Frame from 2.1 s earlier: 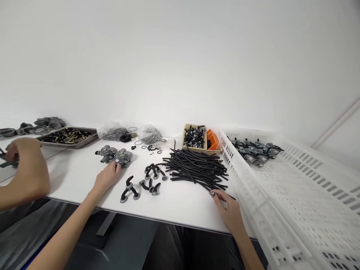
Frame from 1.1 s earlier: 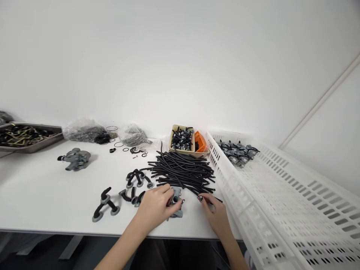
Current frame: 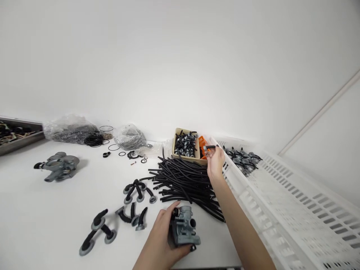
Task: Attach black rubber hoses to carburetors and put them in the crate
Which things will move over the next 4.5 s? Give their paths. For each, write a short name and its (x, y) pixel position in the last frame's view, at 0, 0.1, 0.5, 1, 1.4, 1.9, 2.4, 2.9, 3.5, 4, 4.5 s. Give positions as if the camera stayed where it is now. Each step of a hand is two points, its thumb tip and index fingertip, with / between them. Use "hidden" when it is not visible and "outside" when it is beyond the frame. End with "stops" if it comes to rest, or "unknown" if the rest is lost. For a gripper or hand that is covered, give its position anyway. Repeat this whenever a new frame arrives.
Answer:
gray metal carburetor: (184, 226) (184, 226) (192, 230) (206, 227) (206, 226) (204, 226) (203, 226) (203, 226) (203, 227) (206, 232) (203, 228)
metal cap with curved black rubber sleeve: (210, 148) (212, 156) (215, 201) (224, 210) (224, 212) (223, 214) (222, 215) (223, 216) (220, 214) (225, 218) (222, 214)
left hand: (185, 246)/(179, 202) (185, 245)/(179, 201) (188, 246)/(183, 200) (207, 235)/(202, 202) (205, 235)/(200, 202) (206, 236)/(199, 202) (205, 237)/(199, 202) (205, 238)/(199, 203) (205, 239)/(200, 205) (205, 241)/(204, 210) (203, 238)/(199, 206)
right hand: (215, 145)/(210, 146) (219, 154)/(214, 155) (216, 203)/(217, 199) (225, 212)/(222, 209) (223, 212)/(222, 208) (221, 217)/(220, 208) (219, 216)/(219, 210) (219, 216)/(219, 211) (217, 216)/(214, 207) (216, 217)/(214, 208) (222, 217)/(217, 208)

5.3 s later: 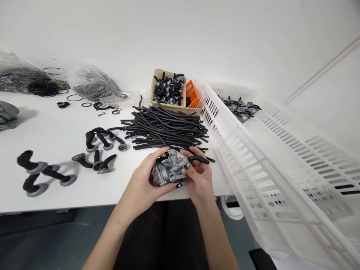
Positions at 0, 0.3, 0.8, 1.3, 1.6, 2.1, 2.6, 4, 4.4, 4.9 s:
gray metal carburetor: (168, 169) (169, 170) (168, 169) (167, 167) (168, 169) (169, 168) (167, 168) (169, 170) (168, 172) (169, 176)
metal cap with curved black rubber sleeve: (195, 159) (195, 161) (193, 156) (189, 152) (193, 157) (196, 158) (189, 155) (192, 157) (191, 158) (195, 160)
right hand: (184, 163)/(189, 149) (184, 162)/(189, 147) (189, 162)/(192, 150) (186, 162)/(191, 149) (183, 163)/(190, 149) (190, 161)/(192, 147) (187, 162)/(192, 148) (184, 163)/(190, 147) (195, 157)/(192, 147) (196, 162)/(199, 153)

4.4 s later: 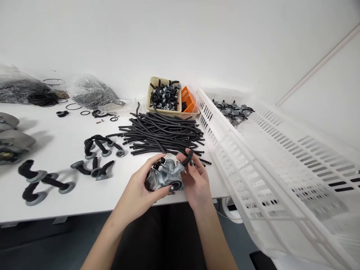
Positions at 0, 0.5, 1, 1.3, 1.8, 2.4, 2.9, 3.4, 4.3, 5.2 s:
gray metal carburetor: (165, 175) (166, 180) (161, 178) (154, 182) (155, 180) (152, 177) (143, 184) (126, 176) (131, 169) (131, 169)
metal cap with curved black rubber sleeve: (187, 160) (190, 163) (187, 160) (177, 158) (174, 158) (168, 153) (129, 156) (105, 147) (110, 141) (111, 142)
long black rubber hose: hidden hidden hidden hidden hidden hidden hidden hidden (220, 181) (209, 170)
left hand: (168, 183)/(164, 155) (169, 186)/(166, 158) (165, 183)/(160, 156) (156, 183)/(157, 156) (157, 182)/(157, 155) (155, 178)/(150, 152) (110, 180)/(139, 146) (92, 155)/(129, 145) (110, 157)/(129, 150) (116, 159)/(128, 150)
right hand: (190, 160)/(188, 150) (190, 164)/(194, 156) (182, 160)/(193, 160) (176, 158)/(167, 153) (174, 155)/(167, 151) (168, 188)/(173, 149) (148, 184)/(144, 160) (146, 154)/(138, 141) (211, 165)/(203, 165) (165, 170)/(165, 174)

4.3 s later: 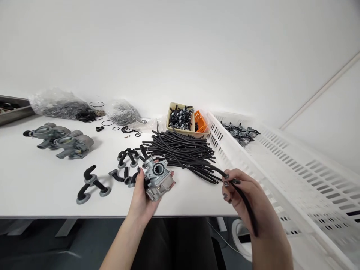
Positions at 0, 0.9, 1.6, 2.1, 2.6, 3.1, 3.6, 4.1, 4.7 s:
gray metal carburetor: (158, 178) (161, 178) stops
metal cap with curved black rubber sleeve: (145, 154) (148, 155) (158, 155) (162, 156) (159, 156) (158, 153) (159, 154) (157, 156) (158, 158)
long black rubber hose: (239, 191) (225, 185) (216, 190) (213, 194) (212, 195) (209, 194) (207, 194) (209, 187) (204, 188)
left hand: (144, 167)/(157, 162) (155, 168)/(157, 162) (167, 171)/(159, 161) (171, 173)/(160, 163) (170, 172)/(159, 162) (168, 170)/(159, 161) (169, 172)/(159, 162) (169, 175)/(157, 163) (170, 175)/(155, 163)
right hand: (231, 178)/(224, 177) (186, 183)/(185, 186) (186, 190)/(186, 190) (182, 191)/(182, 191) (184, 190)/(184, 191) (184, 188)/(183, 189) (183, 190)/(183, 191) (186, 185)/(187, 197) (183, 185)/(184, 197)

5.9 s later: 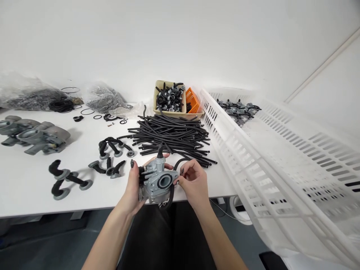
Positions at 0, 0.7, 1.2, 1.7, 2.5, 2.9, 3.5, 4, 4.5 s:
gray metal carburetor: (157, 181) (159, 187) (159, 190) (159, 192) (150, 167) (153, 168) (153, 170) (159, 173) (152, 176)
metal cap with curved black rubber sleeve: (160, 152) (164, 158) (167, 161) (168, 162) (152, 143) (156, 144) (156, 144) (164, 147) (153, 142)
long black rubber hose: (175, 168) (173, 176) (159, 166) (149, 168) (157, 169) (160, 168) (162, 169) (167, 174) (158, 184)
left hand: (137, 158)/(165, 154) (143, 159)/(164, 162) (151, 161)/(161, 168) (153, 161)/(167, 166) (156, 163)/(147, 153) (158, 163)/(150, 154) (158, 163)/(151, 154) (162, 166)/(158, 156) (139, 154)/(155, 151)
right hand: (173, 178)/(184, 174) (168, 186)/(168, 166) (174, 197)/(172, 156) (176, 200)/(177, 156) (170, 185)/(170, 180) (177, 179)/(171, 178) (176, 177)/(174, 173) (169, 179)/(175, 153) (182, 169)/(181, 154)

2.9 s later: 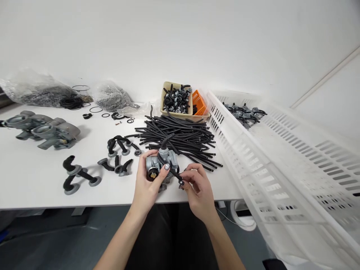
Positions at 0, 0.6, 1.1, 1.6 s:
gray metal carburetor: (162, 168) (162, 170) (168, 173) (161, 176)
metal cap with curved black rubber sleeve: (165, 144) (165, 144) (173, 147) (163, 142)
long black rubber hose: (168, 168) (170, 169) (175, 174) (166, 183)
left hand: (167, 163)/(158, 153) (167, 163)/(159, 154) (171, 166)/(166, 156) (149, 153)/(163, 151)
right hand: (184, 180)/(179, 178) (183, 178)/(182, 173) (178, 179)/(183, 154) (191, 170)/(189, 155)

